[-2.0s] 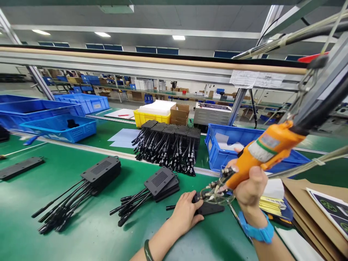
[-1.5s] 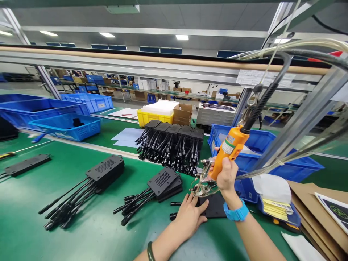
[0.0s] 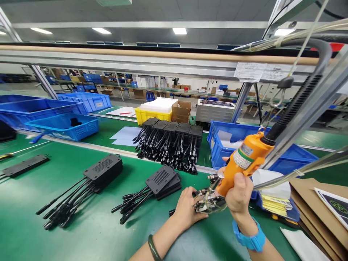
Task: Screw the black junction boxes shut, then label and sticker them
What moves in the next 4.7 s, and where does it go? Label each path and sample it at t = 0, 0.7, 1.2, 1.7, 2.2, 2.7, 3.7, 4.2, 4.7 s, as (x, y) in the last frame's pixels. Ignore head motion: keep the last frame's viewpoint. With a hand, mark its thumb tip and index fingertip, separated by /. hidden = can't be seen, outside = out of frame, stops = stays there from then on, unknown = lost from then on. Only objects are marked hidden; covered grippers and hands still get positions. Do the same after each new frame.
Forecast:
orange electric screwdriver: (243, 161) (236, 161) (282, 141) (229, 129) stops
black junction box: (209, 202) (208, 202) (193, 189) (164, 177) hidden hidden hidden hidden hidden
batch of black junction boxes: (164, 182) (164, 182) (164, 182) (164, 182) (179, 213) (188, 229) (205, 240) (196, 217) (198, 211)
left hand: (208, 219)/(204, 201) (207, 216)/(204, 202) (189, 205)/(191, 181) (165, 182)/(165, 174) (163, 231)/(178, 197) (183, 250)/(176, 208) (195, 233)/(207, 213) (186, 227)/(200, 213) (181, 209)/(217, 223)
right hand: (235, 170)/(223, 159) (230, 170)/(218, 165) (266, 152)/(250, 147) (229, 180)/(231, 165) (186, 246)/(195, 194) (189, 260)/(200, 204) outside/(208, 214) (217, 255)/(213, 210) (234, 250)/(220, 213)

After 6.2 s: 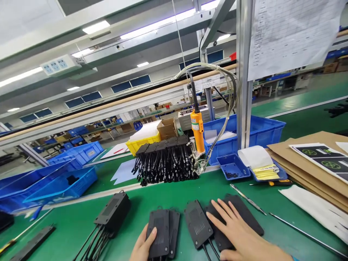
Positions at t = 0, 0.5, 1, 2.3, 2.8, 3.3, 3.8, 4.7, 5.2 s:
batch of black junction boxes: (198, 227) (192, 209) (200, 228) (209, 235) stops
curled white label sheet: (254, 157) (254, 157) (254, 157) (251, 154) (215, 189) (209, 203) (211, 204) (213, 209) (213, 209)
right hand: (224, 254)/(208, 215) (198, 228)/(187, 198) (218, 257)/(205, 201) (252, 155)/(254, 141) (218, 180)/(217, 167) (214, 206)/(212, 196) (223, 206)/(225, 210) (225, 212)/(221, 203) (224, 209)/(219, 201)

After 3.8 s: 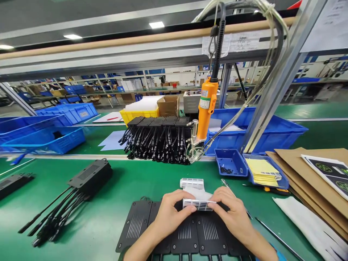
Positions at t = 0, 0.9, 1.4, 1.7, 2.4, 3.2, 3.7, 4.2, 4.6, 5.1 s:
curled white label sheet: (196, 195) (197, 201) (197, 201) (196, 202) (193, 187) (195, 183) stops
small silver sticker: hidden hidden hidden hidden (216, 237) (216, 250) stops
left hand: (195, 206)/(197, 202) (194, 205)/(196, 203) (196, 208)/(199, 207) (196, 208)/(199, 206) (185, 205)/(189, 193) outside/(212, 249) outside/(216, 251) outside/(212, 251) outside/(212, 252) outside/(218, 252)
right hand: (209, 202)/(210, 206) (211, 210)/(208, 199) (210, 205)/(206, 197) (212, 209)/(203, 204) (216, 225)/(211, 215) (218, 239)/(213, 229) stops

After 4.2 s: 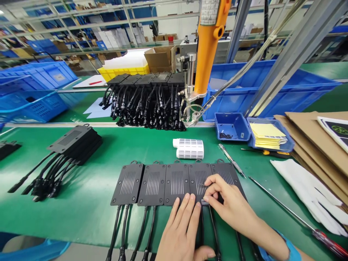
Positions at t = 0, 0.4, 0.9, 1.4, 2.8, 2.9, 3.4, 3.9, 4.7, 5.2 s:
small silver sticker: hidden hidden hidden hidden (237, 196) (237, 199) (234, 201) (234, 201) stops
left hand: (217, 252)/(202, 205) (218, 252)/(202, 205) (219, 251)/(207, 205) (217, 250)/(204, 204) (221, 234)/(206, 199) (218, 223)/(206, 199) (244, 247)/(228, 200) (248, 256)/(235, 203) (184, 163)/(189, 154) (183, 159)/(185, 144)
right hand: (208, 195)/(204, 187) (208, 195)/(205, 188) (209, 196)/(205, 188) (209, 196)/(205, 188) (237, 187)/(243, 199) (235, 191)/(243, 203) (235, 194)/(241, 205) (235, 193)/(240, 204) (225, 171)/(220, 168) (192, 157)/(188, 143)

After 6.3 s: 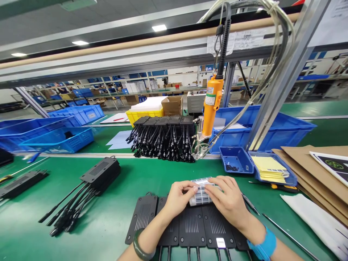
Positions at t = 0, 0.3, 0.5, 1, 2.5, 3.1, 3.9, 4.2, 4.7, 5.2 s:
curled white label sheet: (201, 192) (201, 192) (202, 193) (206, 187) (197, 181) stops
small silver sticker: hidden hidden hidden hidden (193, 225) (182, 225) (169, 242) (169, 242) (169, 242) (165, 242)
left hand: (201, 188)/(201, 190) (202, 189)/(199, 195) (206, 196)/(203, 195) (201, 190)/(200, 184) outside/(194, 247) outside/(182, 240) outside/(157, 243) outside/(161, 246) outside/(166, 248) outside/(160, 251)
right hand: (210, 188)/(205, 189) (207, 191)/(201, 188) (206, 191)/(198, 183) (206, 194)/(200, 188) (198, 235)/(193, 225) (184, 218)/(185, 228) (171, 234)/(171, 247) (171, 233)/(170, 247) (171, 233)/(170, 246) (172, 257)/(164, 239)

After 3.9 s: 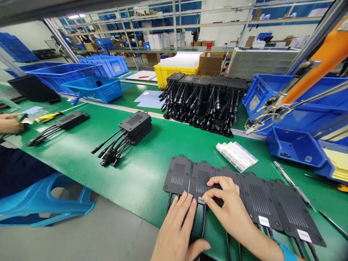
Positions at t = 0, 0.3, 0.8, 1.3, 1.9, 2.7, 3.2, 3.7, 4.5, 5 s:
curled white label sheet: (237, 156) (237, 156) (237, 156) (237, 156) (230, 158) (228, 155) (220, 152) stops
left hand: (211, 244)/(198, 199) (212, 249)/(198, 202) (215, 247)/(202, 204) (191, 211)/(197, 205) (224, 163)/(235, 155) (224, 156)/(227, 157) (162, 184)/(167, 172) (170, 207)/(169, 192) (177, 234)/(175, 195) (160, 205)/(167, 200)
right hand: (206, 195)/(205, 205) (206, 194)/(204, 204) (206, 194)/(204, 203) (210, 214)/(201, 198) (240, 164)/(239, 160) (247, 167)/(244, 170) (182, 183)/(182, 190) (181, 185)/(180, 193) (181, 186)/(180, 192) (180, 222)/(175, 190)

